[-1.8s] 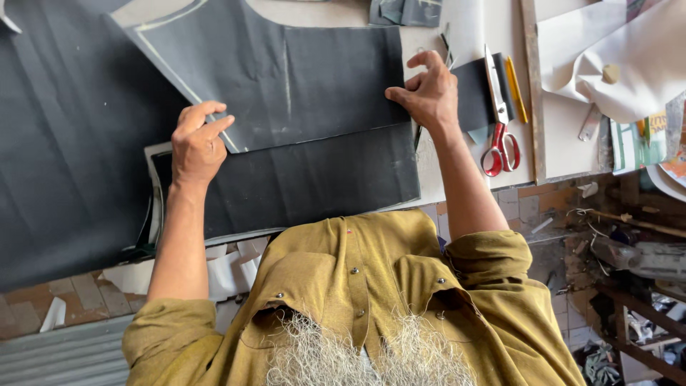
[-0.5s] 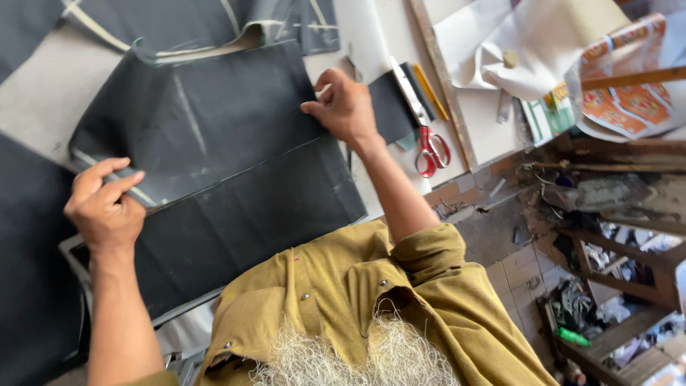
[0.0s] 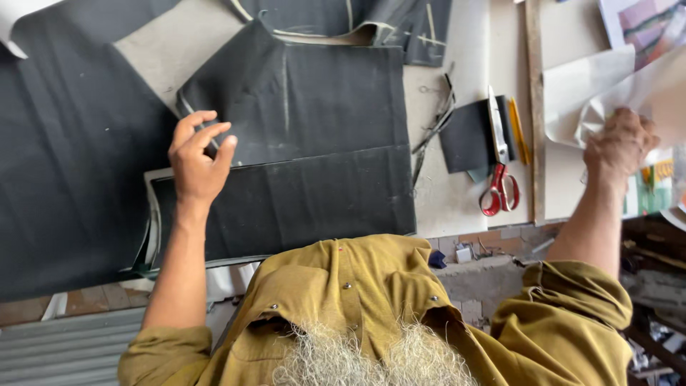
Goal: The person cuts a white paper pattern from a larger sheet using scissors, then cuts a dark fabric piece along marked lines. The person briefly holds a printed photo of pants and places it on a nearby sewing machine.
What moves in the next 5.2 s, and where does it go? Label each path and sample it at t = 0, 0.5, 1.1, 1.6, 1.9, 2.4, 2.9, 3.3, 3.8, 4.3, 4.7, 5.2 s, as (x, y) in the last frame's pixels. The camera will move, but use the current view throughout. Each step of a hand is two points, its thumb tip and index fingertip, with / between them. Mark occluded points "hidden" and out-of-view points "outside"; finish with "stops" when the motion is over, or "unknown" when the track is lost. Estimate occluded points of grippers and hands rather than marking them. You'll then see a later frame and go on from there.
tailor's chalk: hidden hidden (357, 156) (368, 151) (614, 128) (509, 132) (418, 134) (354, 136) (343, 149) (343, 179) hidden hidden
white paper pattern: (611, 96) (573, 117) (573, 117) (573, 117) (573, 117) (653, 150) (619, 73) (599, 54) stops
left hand: (232, 140)/(227, 126) (324, 154)/(327, 128) (349, 153)/(353, 112) (340, 142)/(347, 107) (337, 145)/(347, 110) (328, 141)/(339, 110) (329, 139)/(338, 105) (322, 128)/(325, 98) (325, 129)/(328, 96) (325, 125)/(327, 97) (217, 123)/(179, 98) (228, 107)/(175, 69)
right hand: (594, 120)/(618, 109) (439, 139)/(438, 131) (357, 159)/(361, 147) (366, 159)/(373, 146) (609, 114)/(625, 114) (581, 150)/(585, 140) (543, 62)/(544, 55) (351, 137)/(350, 121) (341, 153)/(344, 138) (342, 179)/(345, 170) (408, 125)/(425, 127) (382, 102)/(397, 106)

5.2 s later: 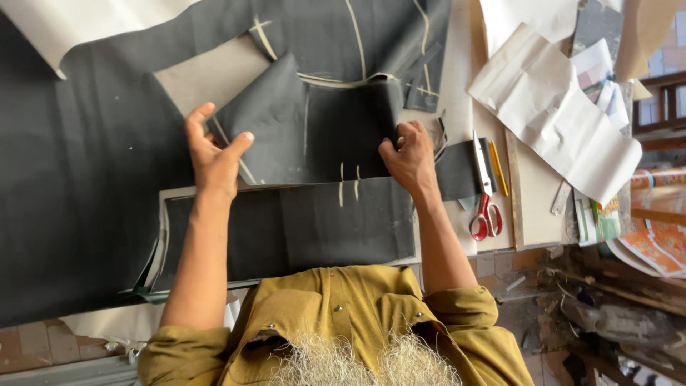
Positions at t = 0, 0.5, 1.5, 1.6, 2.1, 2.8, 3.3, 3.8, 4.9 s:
large dark fabric panel: (309, 131) (418, 207) (408, 205) (408, 205) (408, 205) (394, 222) (396, 200) (388, 198) (393, 202)
red-handled scissors: (485, 193) (485, 193) (485, 193) (485, 193) (485, 193) (485, 193) (485, 193) (479, 186) (374, 120)
narrow dark fabric strip: hidden hidden hidden hidden (469, 125) (587, 186) stops
small dark fabric offcut: hidden (412, 95) (410, 82) (412, 89) (421, 105) stops
left hand: (251, 137)/(209, 101) (358, 221)/(345, 175) (384, 58)/(405, 44) (386, 69)/(403, 54) (410, 68)/(413, 29) (449, 159)/(455, 132) (461, 242)/(452, 211) (424, 196)/(415, 181) (352, 81)/(358, 75)
right hand: (386, 141)/(398, 145) (501, 222)/(496, 216) (411, 81)/(417, 54) (426, 81)/(423, 72) (497, 129)/(492, 124) (486, 247)/(501, 249) (475, 253)/(480, 242) (469, 216)/(480, 212) (369, 140)/(368, 167)

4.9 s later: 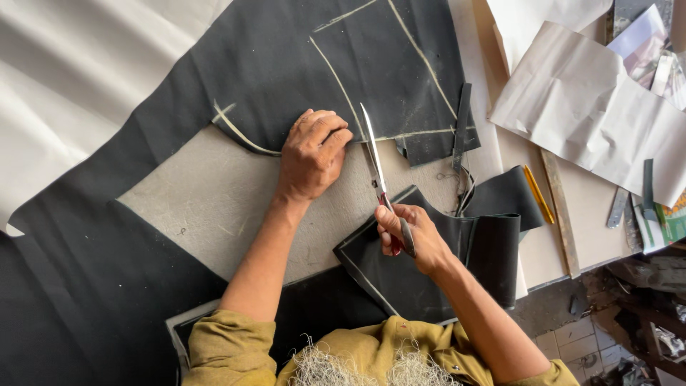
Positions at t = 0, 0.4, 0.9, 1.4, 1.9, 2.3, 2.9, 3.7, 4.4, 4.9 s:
red-handled scissors: (382, 188) (378, 183) (380, 183) (377, 156) (371, 129) (360, 104) (460, 210) (572, 158) (505, 115) (508, 117)
left hand: (343, 137)/(349, 132) (344, 139)/(350, 135) (346, 139)/(350, 136) (347, 140)/(351, 136) (347, 141)/(353, 135) (350, 143)/(355, 138) (408, 152)/(393, 146) (466, 159)/(445, 155) (460, 150)/(439, 143) (452, 152)/(435, 141)
right hand: (380, 207)/(383, 230) (374, 205)/(379, 225) (373, 211)/(390, 231) (372, 181)/(395, 201) (368, 156)/(389, 171) (360, 126)/(382, 152) (446, 240)/(459, 254) (596, 180)/(593, 187) (543, 127)/(557, 120) (544, 129)/(562, 121)

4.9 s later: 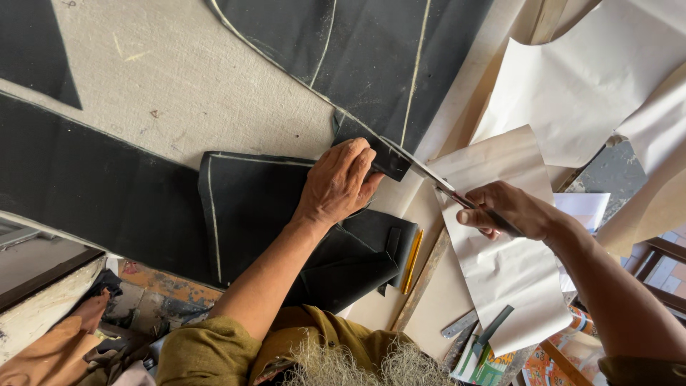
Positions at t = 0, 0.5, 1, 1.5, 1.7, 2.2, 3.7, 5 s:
red-handled scissors: (445, 188) (424, 173) (415, 163) (403, 152) (403, 152) (402, 163) (397, 215) (409, 166)
small dark fabric offcut: (381, 155) (382, 156) (381, 156) (380, 156) (380, 156) (365, 150) (358, 182) (358, 182)
left hand: (380, 174)/(372, 150) (367, 167)/(371, 154) (362, 158)/(367, 153) (363, 159)/(367, 152) (361, 158)/(366, 151) (355, 163)/(357, 155) (402, 99)/(413, 40) (402, 92)/(404, 37)
right hand: (458, 217)/(481, 228) (431, 206)/(455, 217) (420, 186)/(444, 201) (413, 184)/(435, 191) (413, 188)/(437, 189) (398, 183)/(430, 199) (385, 234)/(381, 260) (391, 175)/(392, 211)

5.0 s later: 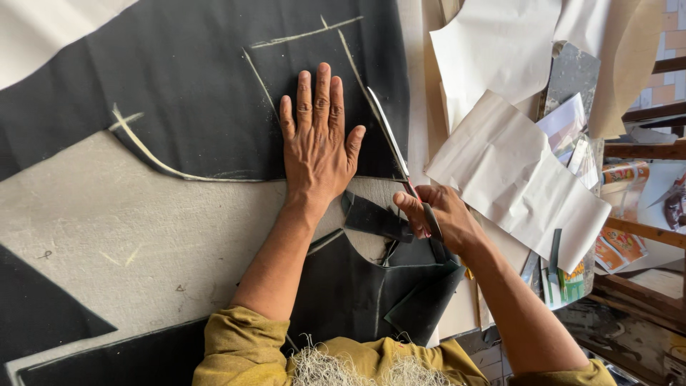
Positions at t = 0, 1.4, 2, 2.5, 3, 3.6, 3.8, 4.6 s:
red-handled scissors: (405, 177) (374, 106) (408, 60) (401, 11) (406, 14) (372, 12) (348, 20) (420, 31)
right hand: (399, 197)/(414, 220) (372, 133)/(388, 163) (436, 78)/(447, 106) (439, 37)/(459, 22) (446, 42)/(460, 28) (412, 48)/(428, 26) (393, 53)/(411, 28) (447, 67)/(466, 49)

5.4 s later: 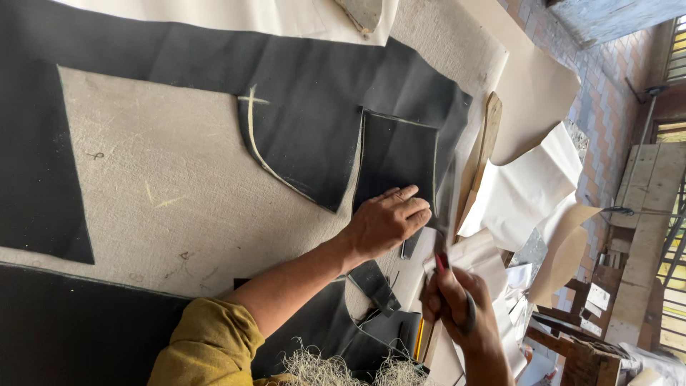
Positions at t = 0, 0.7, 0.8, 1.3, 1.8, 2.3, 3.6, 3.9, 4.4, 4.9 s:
red-handled scissors: (442, 241) (372, 184) (371, 178) outside outside outside stops
small four-sided dark fabric piece: (397, 166) (397, 163) (397, 163) (396, 173) (420, 329) outside (226, 383) outside (200, 339) (201, 340)
left hand: (418, 217)/(424, 211) (413, 219)/(421, 205) (411, 220)/(419, 207) (421, 197)/(419, 188) (408, 314)/(405, 290) outside (175, 342)/(182, 297) outside/(244, 382) (175, 280)/(173, 258) (160, 265)/(166, 254)
right hand: (447, 272)/(432, 291) (389, 183)/(377, 215) (387, 187)/(379, 220) outside outside outside/(324, 367) outside outside outside outside

